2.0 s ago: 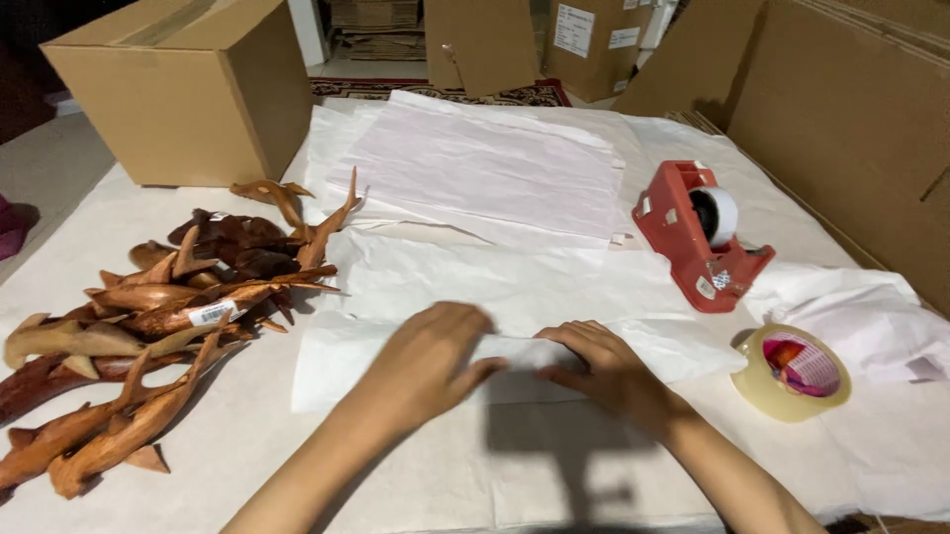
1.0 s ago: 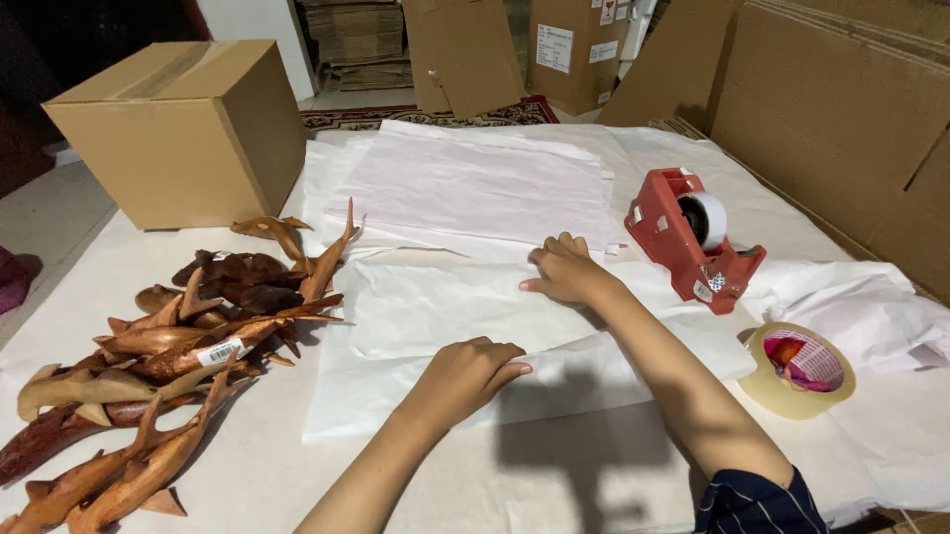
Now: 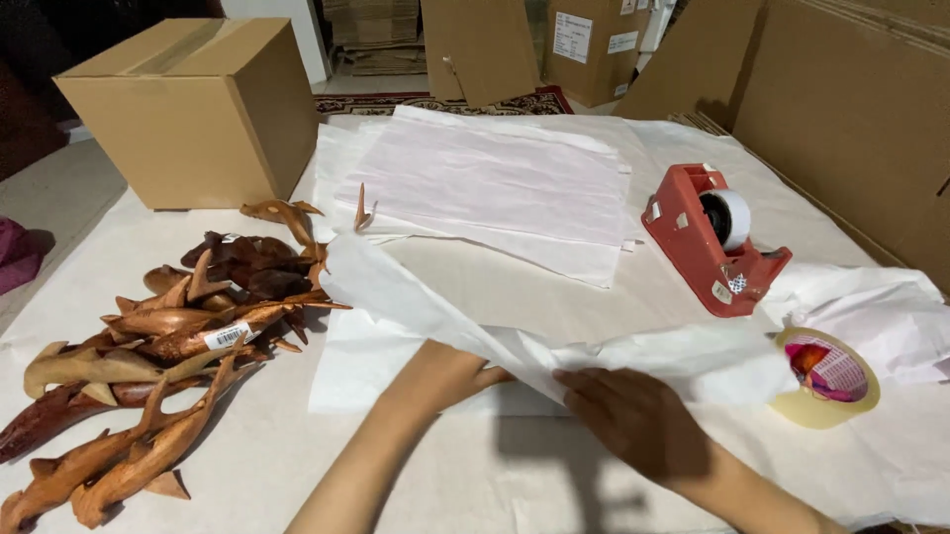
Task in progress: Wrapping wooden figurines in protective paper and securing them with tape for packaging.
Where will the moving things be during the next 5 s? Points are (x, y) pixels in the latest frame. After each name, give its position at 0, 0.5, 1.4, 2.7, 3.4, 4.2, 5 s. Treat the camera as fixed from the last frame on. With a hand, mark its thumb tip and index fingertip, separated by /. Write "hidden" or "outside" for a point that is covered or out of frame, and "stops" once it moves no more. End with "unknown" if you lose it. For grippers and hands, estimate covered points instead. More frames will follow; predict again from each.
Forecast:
white paper wrapped around a figurine: (527, 356) (540, 369) (547, 379) (555, 380) (556, 389) (553, 382) (530, 361)
left hand: (513, 372)/(505, 357) (397, 384)/(390, 361) (338, 310)/(342, 298) (433, 427)/(433, 347) (438, 455)/(447, 361) (536, 449)/(539, 401) (507, 353)/(506, 356)
right hand: (579, 399)/(566, 386) (590, 402)/(582, 396) (627, 405)/(604, 395) (783, 402)/(774, 404) (643, 435)/(628, 421) (578, 418)/(566, 363) (577, 324)/(551, 338)

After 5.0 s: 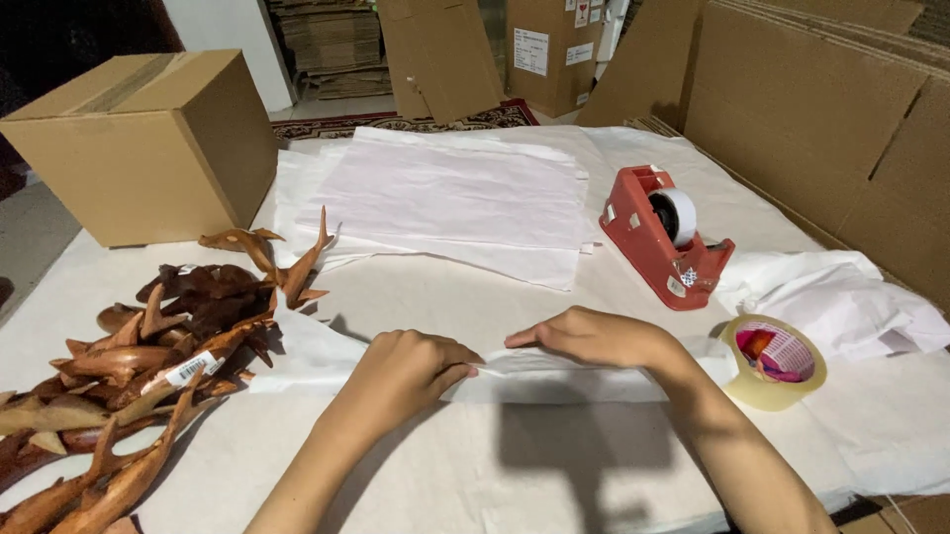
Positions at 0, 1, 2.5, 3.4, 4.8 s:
white paper wrapped around a figurine: (493, 371) (466, 359) (485, 352) (483, 349) (517, 407)
left hand: (469, 366)/(470, 368) (316, 355)/(310, 344) (459, 335)/(467, 334) (448, 338)/(457, 338) (485, 378)/(502, 341)
right hand: (534, 330)/(514, 347) (534, 357)/(524, 347) (536, 342)/(534, 341) (629, 330)/(628, 320) (654, 503)/(607, 460)

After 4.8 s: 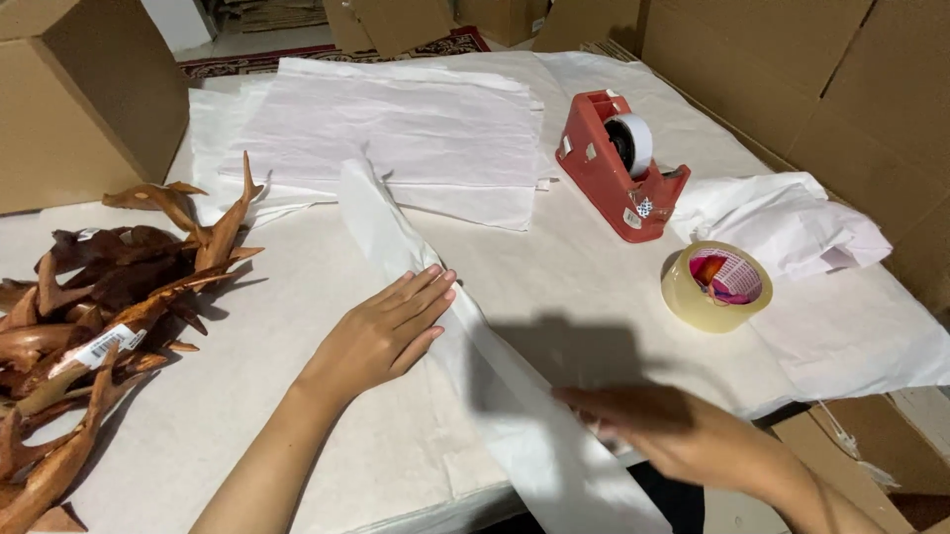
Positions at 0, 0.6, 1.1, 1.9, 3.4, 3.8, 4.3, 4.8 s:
white paper wrapped around a figurine: (475, 356) (460, 347) (461, 345) (466, 345) (423, 328) (429, 335) (433, 339) (438, 346)
left hand: (441, 329)/(456, 290) (438, 331)/(455, 294) (443, 339)/(455, 297) (448, 344)/(459, 300) (341, 267)/(331, 221) (313, 285)/(292, 220) (276, 291)/(261, 303) (301, 274)/(309, 263)
right hand: (614, 437)/(568, 400) (570, 435)/(527, 429) (553, 401)/(497, 426) (549, 449)/(501, 431) (478, 334)/(464, 309) (507, 344)/(485, 318) (513, 333)/(488, 309) (524, 338)/(499, 317)

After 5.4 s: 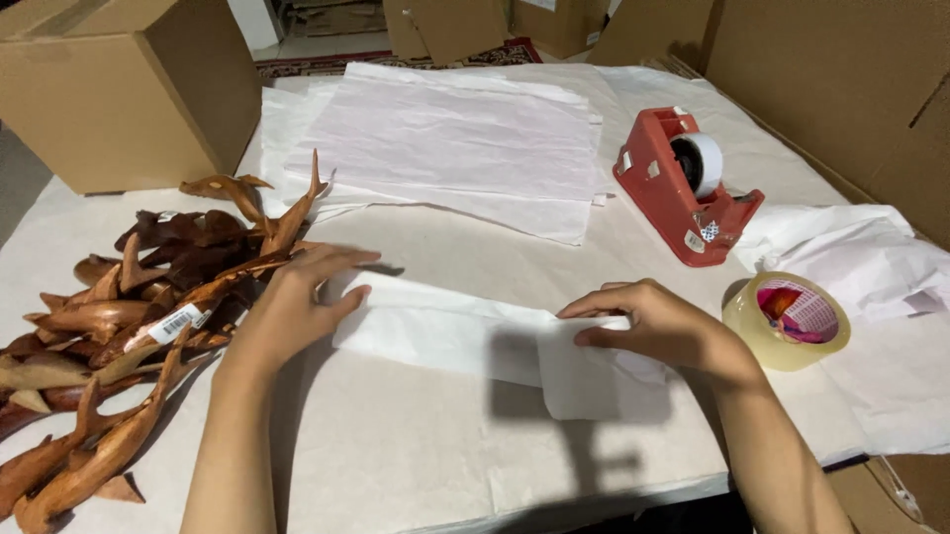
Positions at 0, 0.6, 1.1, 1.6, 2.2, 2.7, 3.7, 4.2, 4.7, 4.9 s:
white paper wrapped around a figurine: (497, 341) (552, 306) (537, 309) (527, 311) (528, 293) (541, 300) (508, 341) (495, 335) (521, 323) (532, 321)
left hand: (367, 288)/(378, 260) (543, 373)/(510, 358) (511, 347)/(496, 345) (502, 331)/(494, 342) (516, 337)/(508, 300) (509, 352)/(519, 308) (477, 373)/(494, 338) (470, 366)/(488, 332) (497, 352)/(504, 317) (516, 361)/(522, 355)
right hand: (578, 341)/(557, 316) (578, 326)/(587, 333) (565, 333)/(574, 342) (560, 345)/(559, 338) (561, 335)/(569, 346) (640, 220)/(650, 168) (619, 268)/(633, 235) (620, 249)/(636, 235) (606, 255)/(560, 248) (560, 271)/(546, 251)

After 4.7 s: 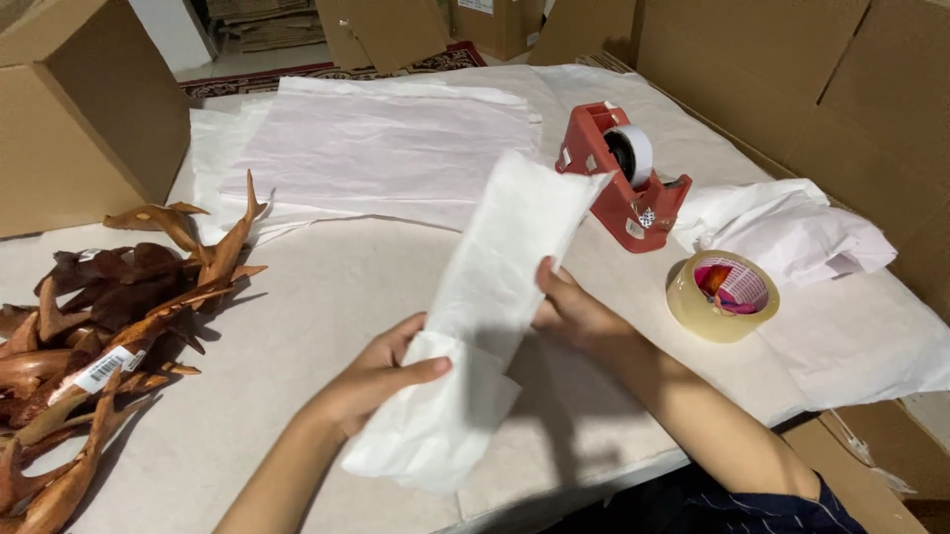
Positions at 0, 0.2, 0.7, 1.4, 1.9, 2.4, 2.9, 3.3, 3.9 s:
white paper wrapped around a figurine: (475, 326) (483, 324) (483, 332) (471, 352) (461, 288) (440, 294) (426, 307) (428, 329) (436, 387)
left hand: (451, 359)/(458, 323) (471, 365)/(479, 358) (470, 365)/(471, 364) (469, 350)/(478, 351) (450, 320)/(455, 316) (405, 288)/(415, 288) (377, 294)/(382, 282) (377, 294)/(379, 276) (408, 320)/(414, 310)
right hand: (550, 251)/(508, 248) (505, 272)/(492, 253) (507, 281)/(504, 253) (507, 282)/(507, 300) (543, 251)/(505, 237) (459, 329)/(456, 323) (461, 344)/(457, 341) (468, 357)/(467, 354) (478, 396)/(467, 385)

